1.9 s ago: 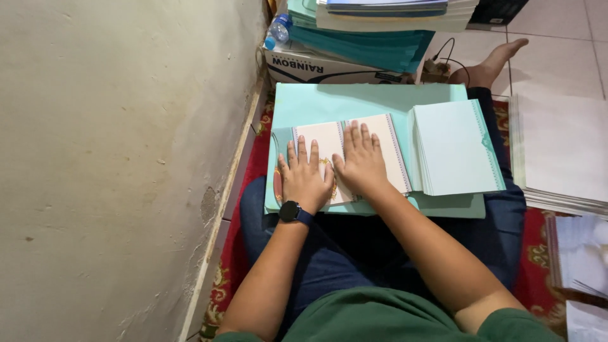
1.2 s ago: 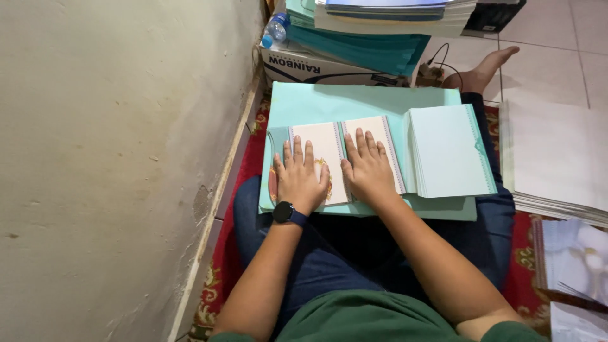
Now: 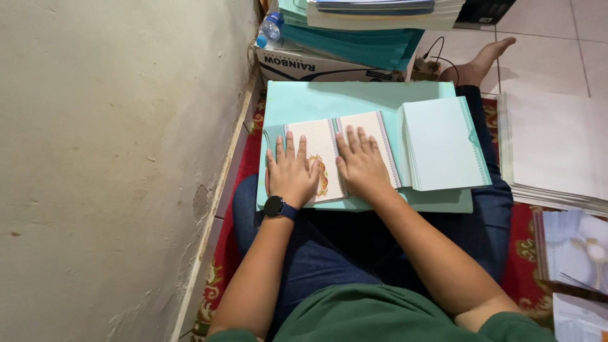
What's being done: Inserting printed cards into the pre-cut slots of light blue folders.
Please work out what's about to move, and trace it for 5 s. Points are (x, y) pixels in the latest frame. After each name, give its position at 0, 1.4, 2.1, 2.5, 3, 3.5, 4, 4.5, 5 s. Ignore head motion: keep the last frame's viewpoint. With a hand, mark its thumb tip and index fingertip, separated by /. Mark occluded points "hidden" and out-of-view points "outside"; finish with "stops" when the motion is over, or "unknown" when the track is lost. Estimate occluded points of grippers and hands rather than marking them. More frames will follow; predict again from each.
left hand: (318, 161)/(303, 138) (314, 151)/(304, 127) (324, 170)/(310, 144) (324, 169)/(306, 142) (323, 169)/(303, 142) (323, 168)/(304, 143) (323, 168)/(304, 143) (322, 168)/(304, 142) (321, 169)/(324, 160)
right hand: (336, 157)/(336, 135) (331, 165)/(334, 140) (327, 151)/(332, 126) (328, 156)/(333, 131) (328, 161)/(333, 136) (389, 163)/(389, 162) (426, 164)/(454, 153) (438, 168)/(484, 137) (415, 154)/(426, 125)

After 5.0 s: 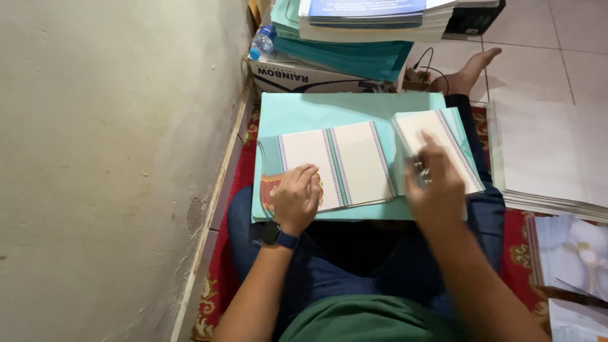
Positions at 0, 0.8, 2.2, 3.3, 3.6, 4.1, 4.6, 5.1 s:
light blue folder card with cream printed panels: (437, 154) (335, 165) stops
left hand: (317, 178)/(320, 169) (280, 160)/(285, 165) (285, 167)/(279, 155) (277, 187)/(277, 163) (305, 169)/(286, 150) (313, 172)/(290, 150) stops
right hand: (410, 162)/(421, 134) (333, 190)/(337, 177) (333, 195)/(335, 180) (332, 195)/(335, 180) (333, 194)/(335, 179) (337, 178)/(328, 154) (331, 152)/(320, 131) (336, 176)/(332, 152)

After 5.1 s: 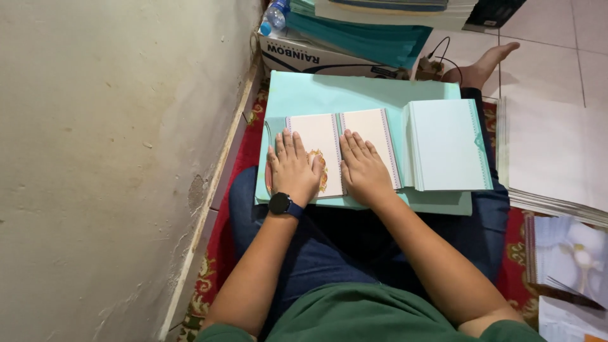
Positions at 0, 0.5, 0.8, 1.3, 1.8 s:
left hand: (317, 157)/(296, 134) (312, 141)/(291, 120) (321, 164)/(304, 139) (321, 164)/(303, 139) (318, 142)/(290, 120)
right hand: (343, 163)/(340, 138) (344, 162)/(341, 138) (344, 162)/(341, 137) (337, 136)/(335, 116) (344, 165)/(341, 141)

